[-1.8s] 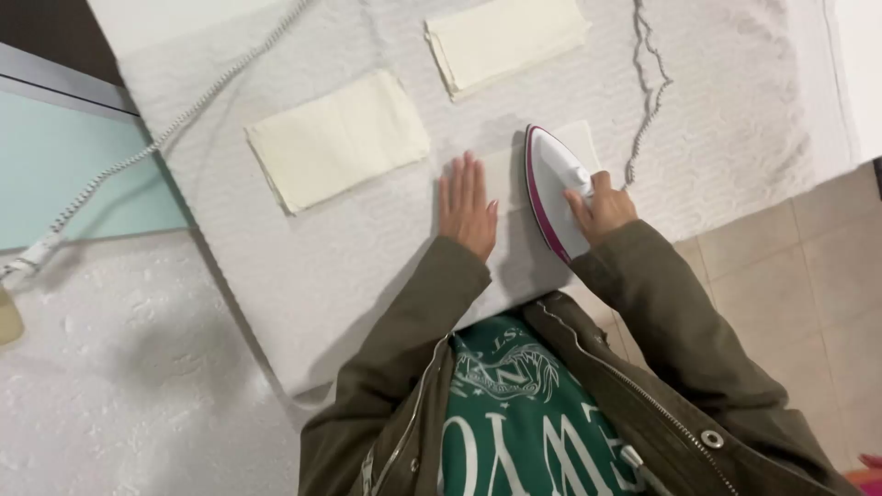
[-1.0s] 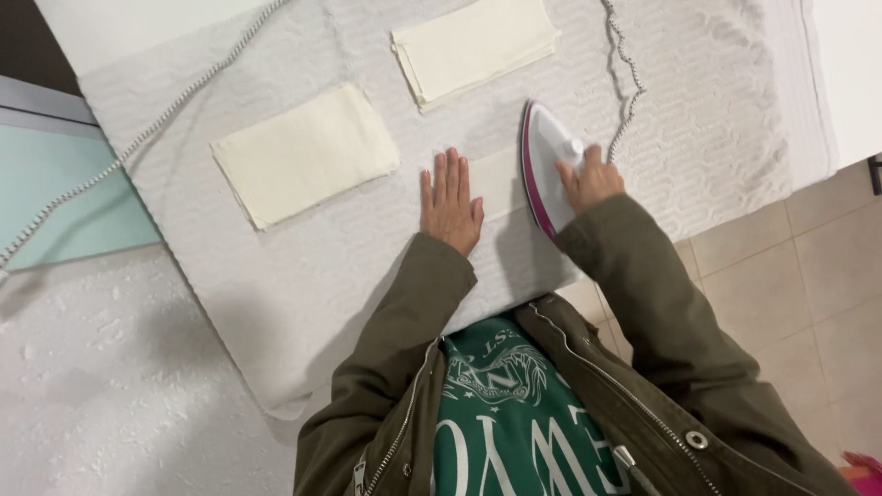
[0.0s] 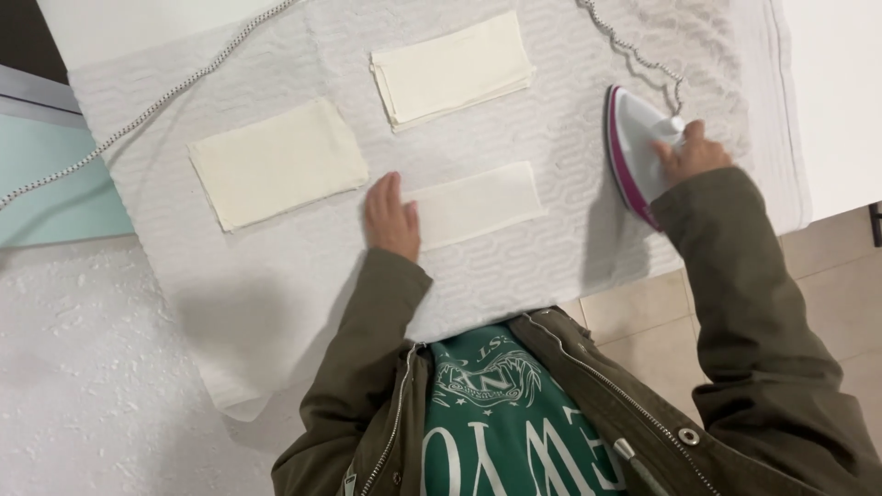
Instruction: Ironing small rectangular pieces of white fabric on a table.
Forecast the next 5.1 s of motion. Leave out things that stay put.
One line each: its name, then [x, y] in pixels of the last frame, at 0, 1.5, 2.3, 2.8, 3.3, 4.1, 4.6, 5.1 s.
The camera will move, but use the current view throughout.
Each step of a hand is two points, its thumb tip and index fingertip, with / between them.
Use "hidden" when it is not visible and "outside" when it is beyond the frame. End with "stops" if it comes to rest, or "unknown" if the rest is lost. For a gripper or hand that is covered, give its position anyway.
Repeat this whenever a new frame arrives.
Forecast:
white and magenta iron: [650, 157] [624, 108] [624, 108] [624, 108] [624, 108] [624, 108] [601, 95] [528, 160]
white fabric rectangle: [466, 207] [406, 22] stops
white fabric rectangle: [278, 163] [278, 163] [278, 163] [258, 141] [443, 114] [459, 150] [462, 157] [498, 133]
left hand: [413, 205]/[396, 175] [317, 81]/[311, 51] [349, 159]/[344, 151] [300, 141]/[295, 144] [422, 138]/[408, 98] [426, 195]/[419, 161] [429, 192]/[427, 164] [434, 196]/[420, 156]
right hand: [657, 147]/[687, 139] [521, 44]/[541, 19] [523, 165]/[525, 158] [516, 169]/[515, 161] [517, 171]/[523, 154] [525, 158]/[536, 152] [639, 112]/[674, 93] [559, 177]/[578, 172]

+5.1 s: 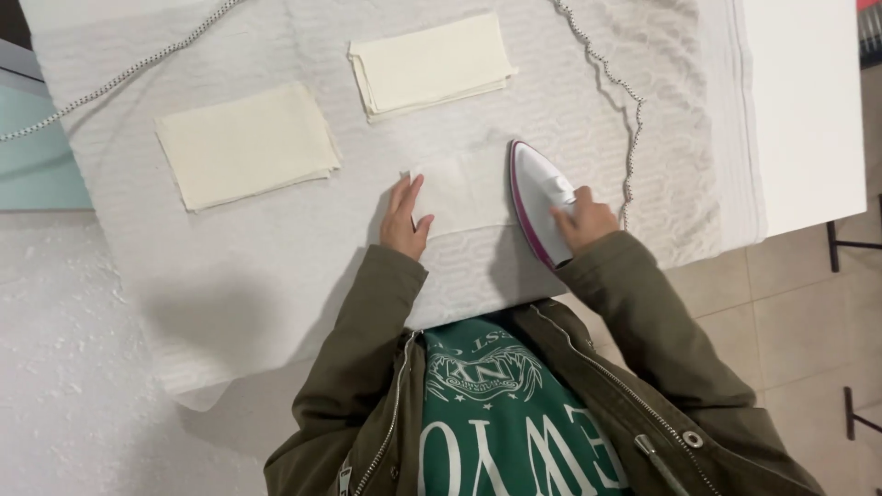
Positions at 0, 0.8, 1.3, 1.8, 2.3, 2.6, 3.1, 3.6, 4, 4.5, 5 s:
white and magenta iron: [549, 204] [520, 191] [482, 207] [480, 214] [480, 203] [505, 195] [543, 179] [597, 169] [679, 125] [670, 165] [670, 165]
white fabric rectangle: [475, 192] [475, 192] [475, 192] [475, 192] [475, 192] [475, 192] [475, 192] [475, 192] [475, 192] [494, 199] [488, 209]
left hand: [432, 219]/[421, 179] [446, 238]/[422, 176] [444, 233]/[423, 178] [398, 217]/[398, 189] [406, 215]/[403, 185] [445, 202]/[449, 165] [458, 199]/[445, 160] [458, 198]/[445, 158] [424, 187]/[415, 161] [435, 189]/[431, 183] [416, 191]/[419, 185]
right hand: [557, 208]/[575, 204] [520, 196]/[539, 198] [481, 211]/[503, 207] [476, 222]/[495, 214] [474, 214]/[495, 208] [497, 207]/[517, 207] [536, 193]/[555, 198] [596, 183]/[619, 176] [655, 128]/[680, 103] [538, 168]/[549, 159] [544, 166]/[545, 158]

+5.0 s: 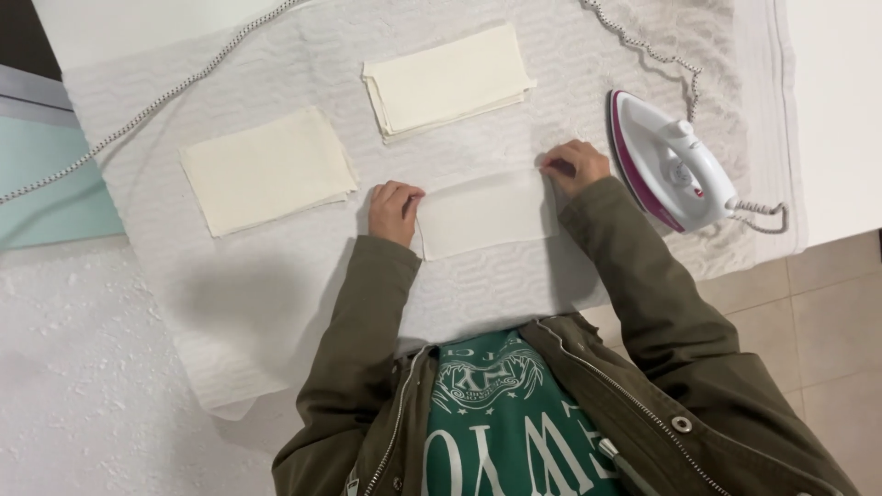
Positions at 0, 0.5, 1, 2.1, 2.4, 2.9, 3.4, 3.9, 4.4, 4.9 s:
white and magenta iron: [667, 164] [667, 164] [667, 164] [586, 174] [574, 170] [550, 172] [511, 169] [478, 171] [442, 178] [405, 190]
white fabric rectangle: [485, 214] [463, 213] [460, 211] [465, 220] [465, 220] [465, 220] [463, 222] [473, 220] [479, 218] [486, 214]
left hand: [416, 199]/[419, 194] [503, 204]/[507, 170] [507, 209]/[510, 172] [510, 206]/[511, 171] [467, 196]/[481, 174] [438, 202]/[447, 189] [396, 209]/[397, 202] [393, 212]/[400, 200] [389, 210]/[392, 200] [353, 222]/[342, 193]
right hand: [543, 168]/[544, 160] [527, 175]/[525, 168] [527, 176]/[522, 167] [579, 190]/[602, 163] [571, 189]/[592, 162] [553, 192]/[575, 165] [519, 188]/[545, 162] [492, 191]/[517, 161] [460, 195]/[483, 166] [424, 202]/[449, 174]

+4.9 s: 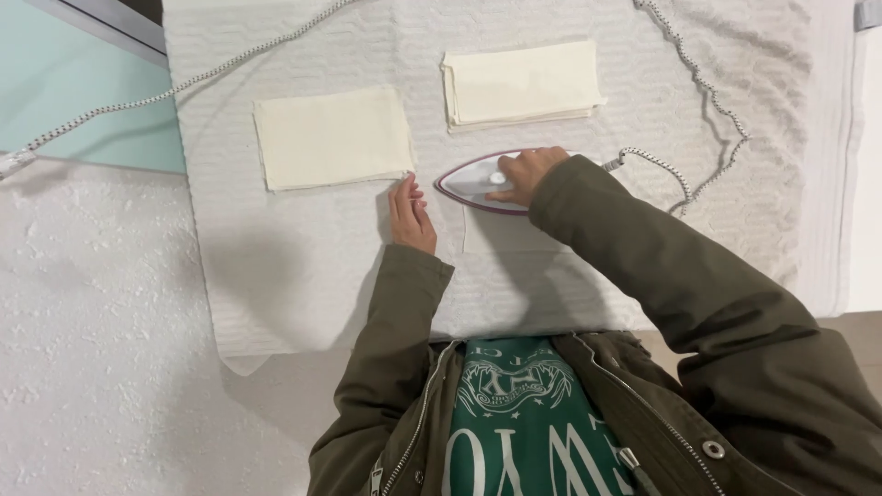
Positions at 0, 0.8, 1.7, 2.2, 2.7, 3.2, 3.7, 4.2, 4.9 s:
white and magenta iron: [496, 182] [547, 186] [656, 195] [620, 199] [608, 192] [638, 205] [553, 216] [544, 215] [530, 213]
white fabric rectangle: [524, 227] [524, 227] [524, 227] [538, 216] [538, 216] [542, 212] [542, 219] [607, 210] [607, 210]
left hand: [415, 205]/[413, 175] [491, 220]/[471, 184] [500, 199]/[490, 187] [496, 189]/[488, 184] [485, 188]/[476, 188] [478, 190]/[467, 191] [474, 196]/[462, 198] [500, 190]/[491, 182] [481, 196]/[480, 180]
right hand: [490, 199]/[517, 177] [530, 192]/[562, 177] [645, 188]/[680, 187] [625, 198]/[640, 205] [613, 189]/[630, 201] [640, 204]/[656, 215] [556, 215]/[573, 216] [545, 214]/[563, 216] [535, 214]/[553, 217]

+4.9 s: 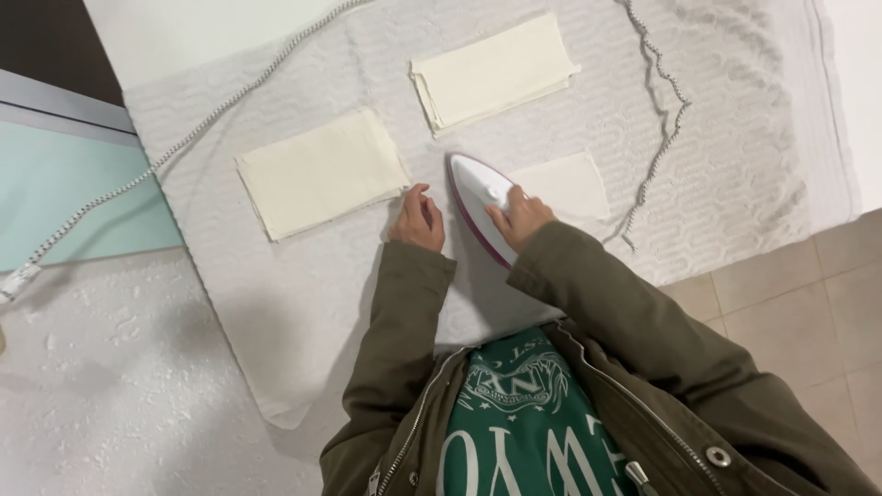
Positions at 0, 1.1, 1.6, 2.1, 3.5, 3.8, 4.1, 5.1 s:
white and magenta iron: [487, 207] [483, 211] [508, 206] [550, 199] [677, 145] [710, 149] stops
white fabric rectangle: [536, 200] [536, 200] [536, 200] [536, 200] [522, 197] [521, 188] [525, 194] [517, 206]
left hand: [429, 201]/[424, 186] [423, 202]/[424, 191] [439, 214]/[452, 190] [439, 214]/[453, 190] [547, 164]/[548, 152] [557, 162]/[551, 154] [572, 172]/[565, 165] [462, 219]/[452, 207]
right hand: [492, 207]/[514, 205] [481, 211]/[504, 203] [508, 205]/[531, 206] [551, 197]/[573, 201] [684, 134]/[714, 128] [608, 176]/[621, 149] [554, 213]/[564, 181] [587, 147]/[581, 135]

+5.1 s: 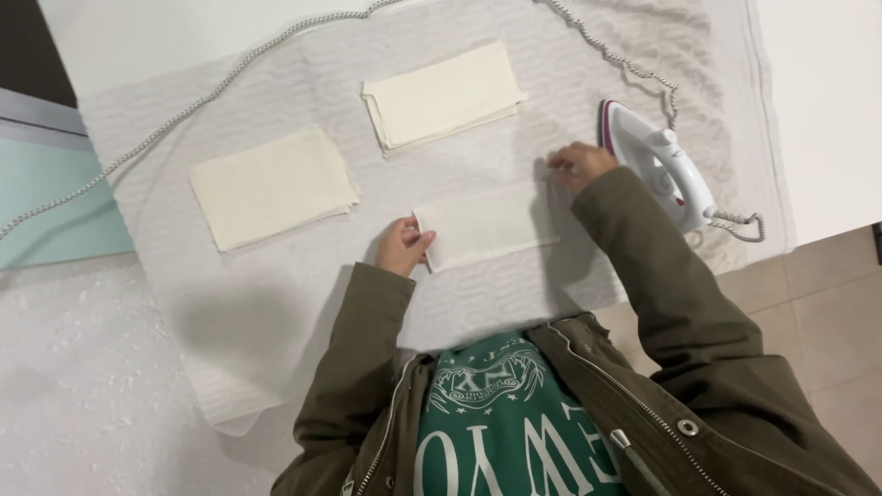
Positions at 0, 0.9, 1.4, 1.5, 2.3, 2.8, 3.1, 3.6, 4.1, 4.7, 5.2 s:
white and magenta iron: [656, 168] [656, 168] [656, 168] [656, 168] [636, 181] [557, 230] [558, 228] [561, 217] [559, 212] [638, 176] [587, 185]
left hand: [432, 237]/[422, 224] [421, 230]/[425, 217] [501, 215]/[521, 192] [501, 215]/[521, 193] [488, 216]/[515, 196] [491, 219]/[516, 195] [494, 220]/[511, 197] [488, 222]/[508, 200] [485, 222]/[515, 200] [503, 214]/[518, 200] [507, 225]/[514, 212]
right hand: [552, 174]/[546, 162] [545, 195]/[542, 186] [543, 195]/[537, 190] [542, 194]/[536, 191] [642, 175]/[670, 176] [563, 233]/[584, 235] [560, 226]/[583, 229] [562, 219]/[588, 219] [562, 216]/[588, 220] [634, 190]/[666, 167] [593, 206]/[605, 172]

